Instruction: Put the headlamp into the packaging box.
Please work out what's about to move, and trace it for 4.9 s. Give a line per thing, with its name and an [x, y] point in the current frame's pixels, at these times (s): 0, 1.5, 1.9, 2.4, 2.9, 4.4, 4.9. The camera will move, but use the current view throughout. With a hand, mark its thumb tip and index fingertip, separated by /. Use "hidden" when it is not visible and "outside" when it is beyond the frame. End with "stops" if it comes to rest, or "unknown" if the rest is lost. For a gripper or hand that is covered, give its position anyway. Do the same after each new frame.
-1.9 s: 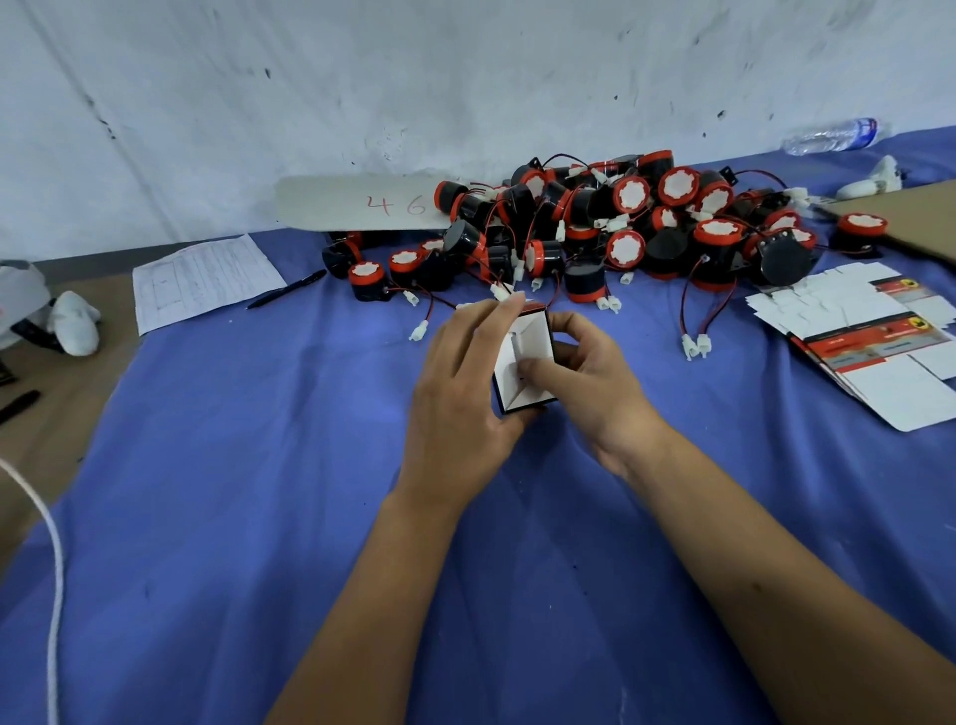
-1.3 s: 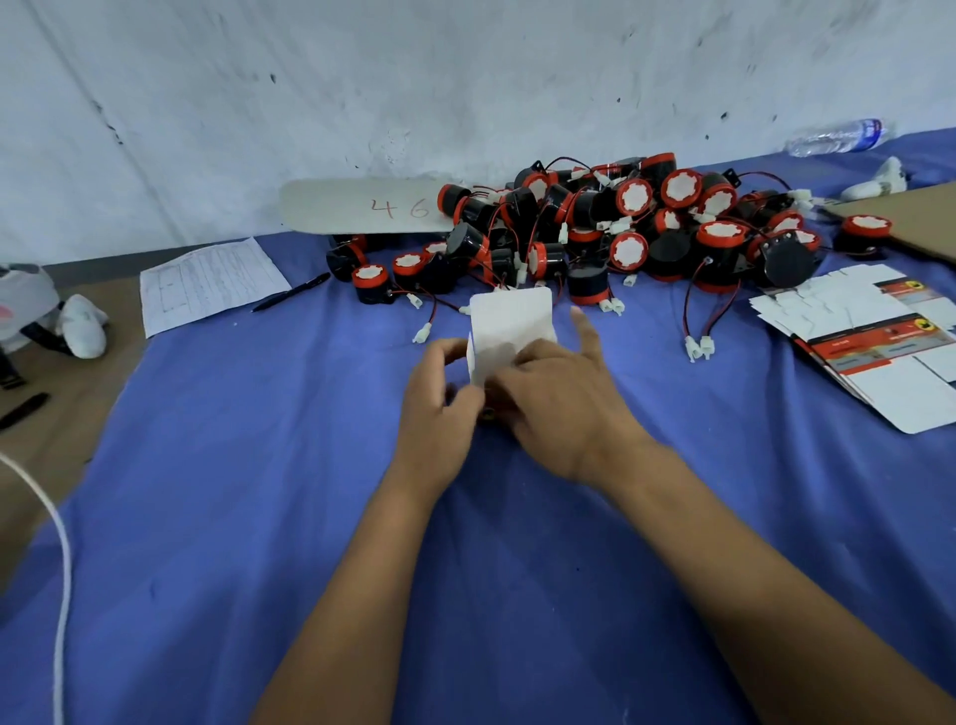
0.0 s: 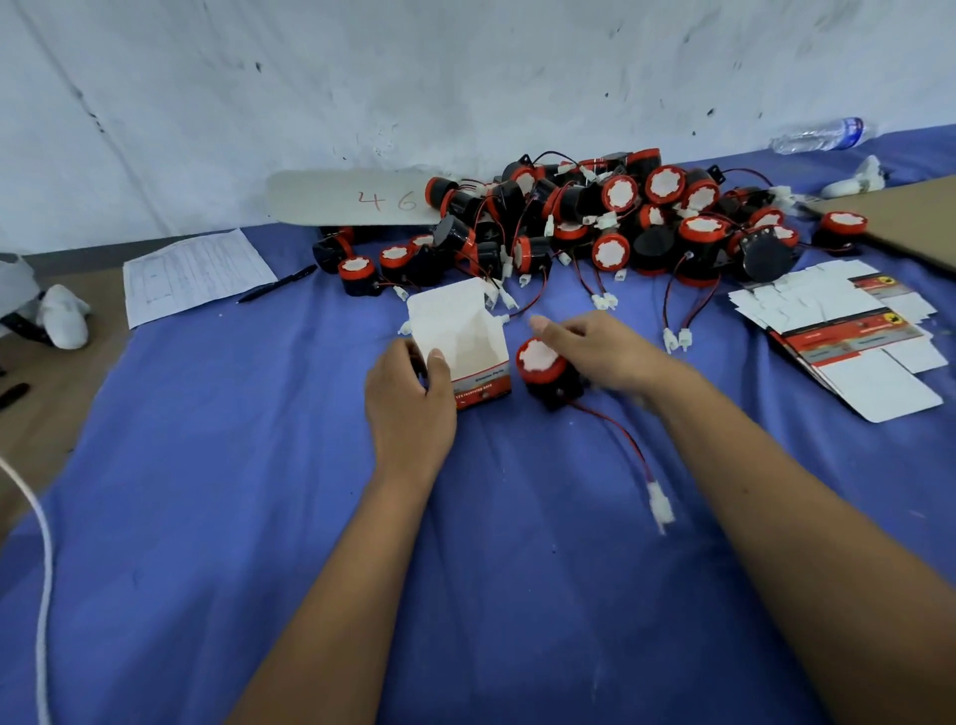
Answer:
small red and white packaging box: [463, 359] [462, 341] [471, 360] [468, 347] [466, 359] [470, 327] [480, 349]
red and black wired headlamp: [547, 371] hidden [462, 365] hidden hidden hidden hidden
left hand: [429, 348]/[428, 361] [450, 355]/[472, 346] [458, 350]/[444, 362] [462, 362]/[467, 359] [504, 401]/[474, 364] [480, 388]/[491, 379] [487, 388]/[475, 345]
right hand: [528, 316]/[572, 352] [470, 366]/[466, 363] [527, 330]/[544, 341] [473, 349]/[491, 348] [483, 353]/[492, 349] [483, 330]/[482, 338] [478, 331]/[469, 344]

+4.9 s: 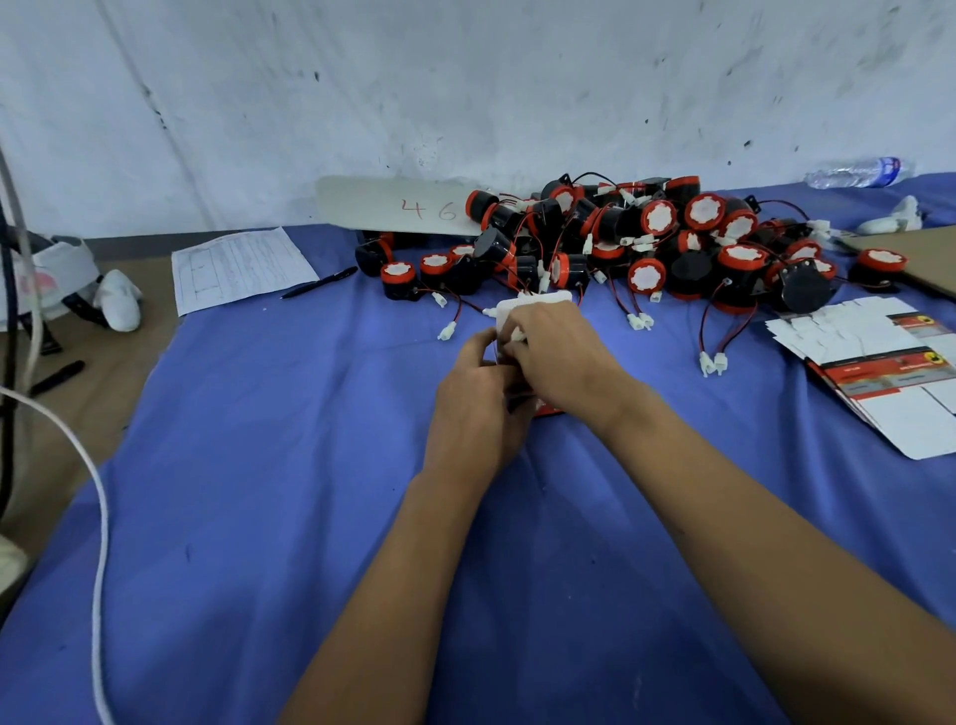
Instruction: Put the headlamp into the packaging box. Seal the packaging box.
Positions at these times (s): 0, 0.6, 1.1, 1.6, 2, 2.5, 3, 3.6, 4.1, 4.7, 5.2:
small red and white packaging box: [523, 359] [523, 357] [526, 359] [536, 370] [554, 382] [536, 358] [555, 390] [552, 377] [545, 388] [532, 402] [535, 402]
red and black wired headlamp: hidden hidden hidden hidden hidden hidden hidden [552, 376] [541, 392] hidden hidden
left hand: [527, 398]/[517, 354] [533, 398]/[533, 391] [539, 393]/[536, 375] [534, 391]/[529, 358] [539, 398]/[530, 383] [567, 400]/[503, 356] [545, 401]/[514, 363] [545, 400]/[520, 356] [513, 372]/[506, 378] [489, 393]/[515, 380] [526, 393]/[526, 374]
right hand: [524, 342]/[513, 353] [518, 349]/[514, 352] [531, 349]/[517, 353] [514, 349]/[520, 352] [535, 354]/[521, 376] [539, 382]/[532, 397] [523, 380]/[531, 360] [583, 345]/[579, 347] [561, 366]/[554, 341] [536, 386]/[534, 373] [534, 400]/[541, 381]

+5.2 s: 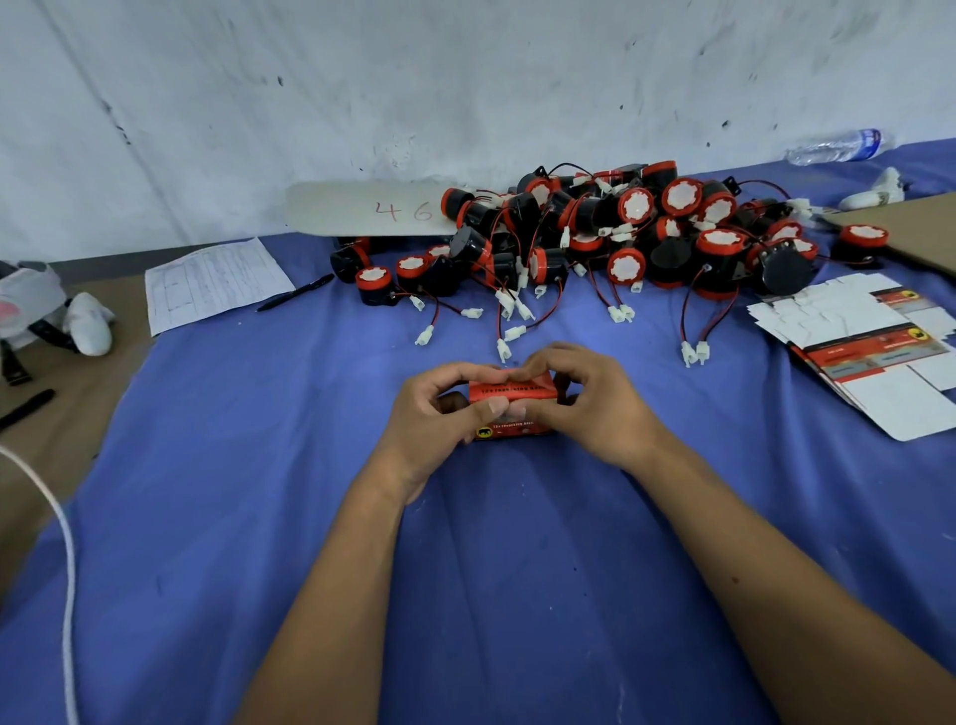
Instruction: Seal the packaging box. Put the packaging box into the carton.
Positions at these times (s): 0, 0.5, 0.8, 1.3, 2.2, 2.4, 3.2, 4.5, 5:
small red and white packaging box: [511, 405] [511, 403] [512, 403] [515, 399] [507, 403] [506, 403] [508, 400] [510, 388] [620, 372]
left hand: [501, 397]/[501, 377] [513, 432]/[506, 385] [510, 436]/[502, 388] [512, 434]/[488, 368] [513, 433]/[499, 373] [517, 428]/[497, 371] [495, 411]/[483, 386] [490, 404]/[507, 385] [594, 380]/[621, 349]
right hand: [509, 403]/[517, 383] [515, 394]/[510, 377] [509, 414]/[512, 383] [501, 419]/[496, 368] [502, 399]/[494, 364] [508, 398]/[486, 367] [535, 395]/[522, 381] [518, 414]/[512, 390] [651, 374]/[649, 376]

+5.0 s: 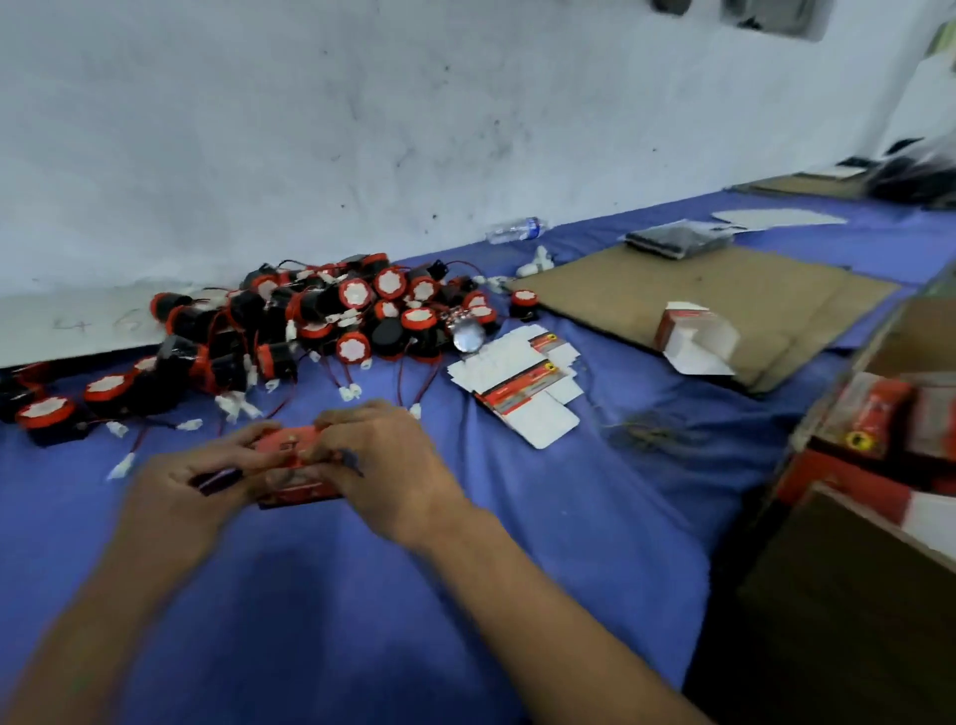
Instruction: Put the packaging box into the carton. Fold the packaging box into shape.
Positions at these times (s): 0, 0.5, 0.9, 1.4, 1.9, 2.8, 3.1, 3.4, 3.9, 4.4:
small red and white packaging box: [296, 465] outside hidden hidden hidden hidden hidden hidden hidden hidden
small red and white packaging box: [520, 389] [520, 389] [520, 389] [510, 380] [511, 361] [158, 467] [173, 469] [199, 490] [166, 508] [179, 504]
left hand: [278, 478]/[289, 446] outside [752, 340]/[764, 370] [469, 388]/[469, 394] [468, 355]/[478, 370] [199, 490]/[74, 456] [127, 489]/[102, 439] [142, 501]/[145, 470] [141, 525]/[144, 471] [141, 513]/[159, 471]
right hand: [322, 460]/[323, 462] outside [849, 329]/[842, 329] [483, 402]/[538, 357] [493, 378]/[559, 303] [161, 461]/[168, 436] [183, 464]/[181, 434] [196, 485]/[178, 463] [144, 521]/[160, 445] [164, 498]/[173, 430]

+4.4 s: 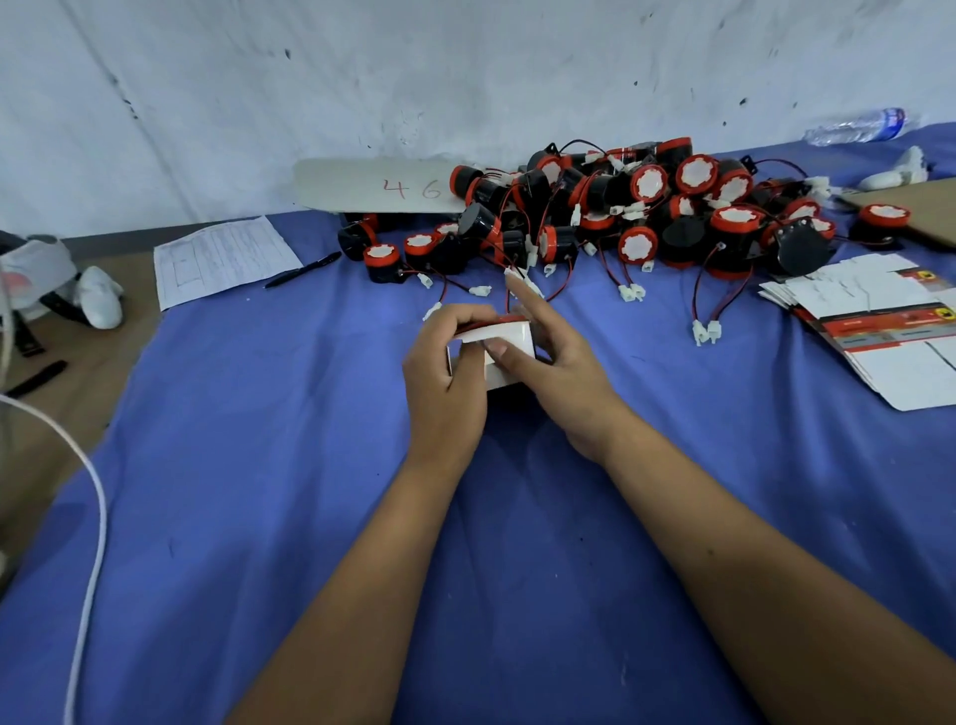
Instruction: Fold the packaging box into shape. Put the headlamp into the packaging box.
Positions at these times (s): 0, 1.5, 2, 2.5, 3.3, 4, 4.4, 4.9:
small red and white packaging box: [497, 353] [483, 345] [491, 337] [515, 334] [509, 324] [546, 323] [544, 327] [493, 362]
red and black wired headlamp: [638, 245] [638, 245] [638, 245] [638, 245] [638, 245] [638, 245] [637, 277] [637, 310]
red and black wired headlamp: hidden hidden hidden hidden hidden hidden [609, 249] [600, 297]
red and black wired headlamp: hidden hidden hidden hidden hidden hidden [649, 247] [646, 285]
left hand: [476, 350]/[495, 316] [452, 348]/[456, 288] [499, 364]/[466, 290] [517, 356]/[501, 284] [482, 368]/[478, 326] [506, 336]/[523, 319] [502, 343]/[519, 328] [453, 381]/[466, 367]
right hand: [492, 342]/[504, 282] [495, 340]/[493, 306] [494, 350]/[499, 312] [517, 324]/[515, 315] [513, 389]/[496, 365] [596, 316]/[604, 297] [608, 331]/[595, 333] [562, 351]/[563, 334]

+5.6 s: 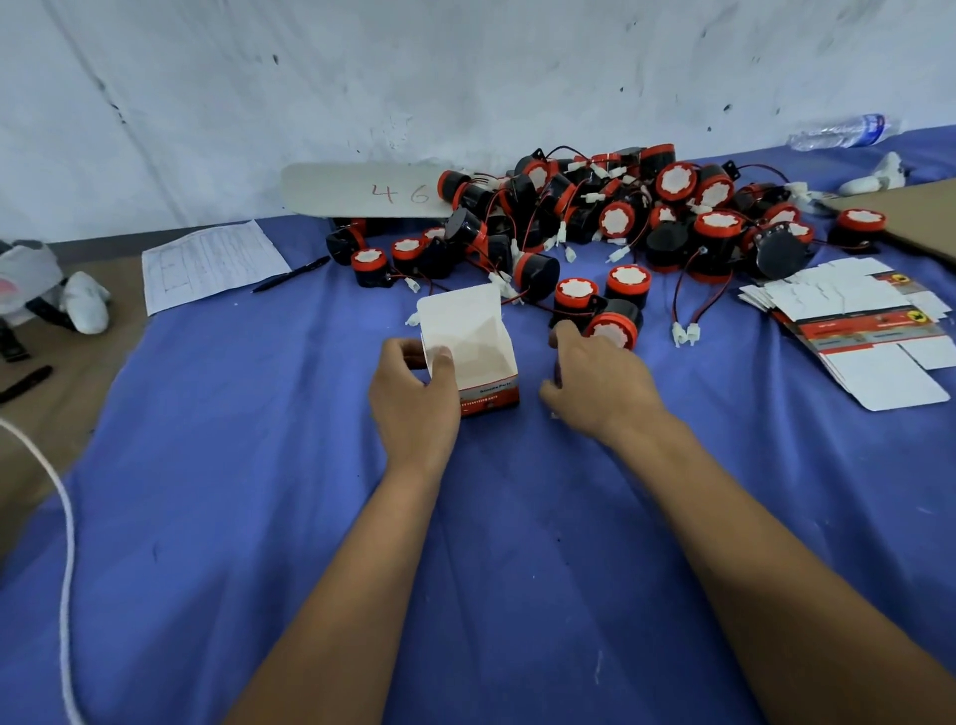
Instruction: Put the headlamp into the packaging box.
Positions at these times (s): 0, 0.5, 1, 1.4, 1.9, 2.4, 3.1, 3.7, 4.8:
small red and white packaging box: [472, 357] [476, 357] [487, 371] [487, 371] [487, 371] [476, 344] [472, 335] [494, 334] [462, 332]
red and black wired headlamp: [612, 329] [596, 346] [545, 314] [488, 324] [468, 334] [477, 358] [490, 349] [507, 343] hidden
left hand: [434, 345]/[428, 347] [435, 352]/[430, 349] [515, 347]/[476, 296] [506, 349]/[479, 290] [487, 357]/[453, 301] [513, 382]/[476, 325] [487, 375]/[467, 363] [477, 384]/[496, 363] [485, 385]/[497, 393]
right hand: [552, 378]/[564, 339] [575, 354]/[594, 303] [553, 285]/[574, 314] [558, 285]/[572, 277] [534, 327]/[518, 315] [495, 349]/[480, 332] [523, 338]/[524, 339] [537, 277]/[550, 293] [504, 295]/[506, 308]

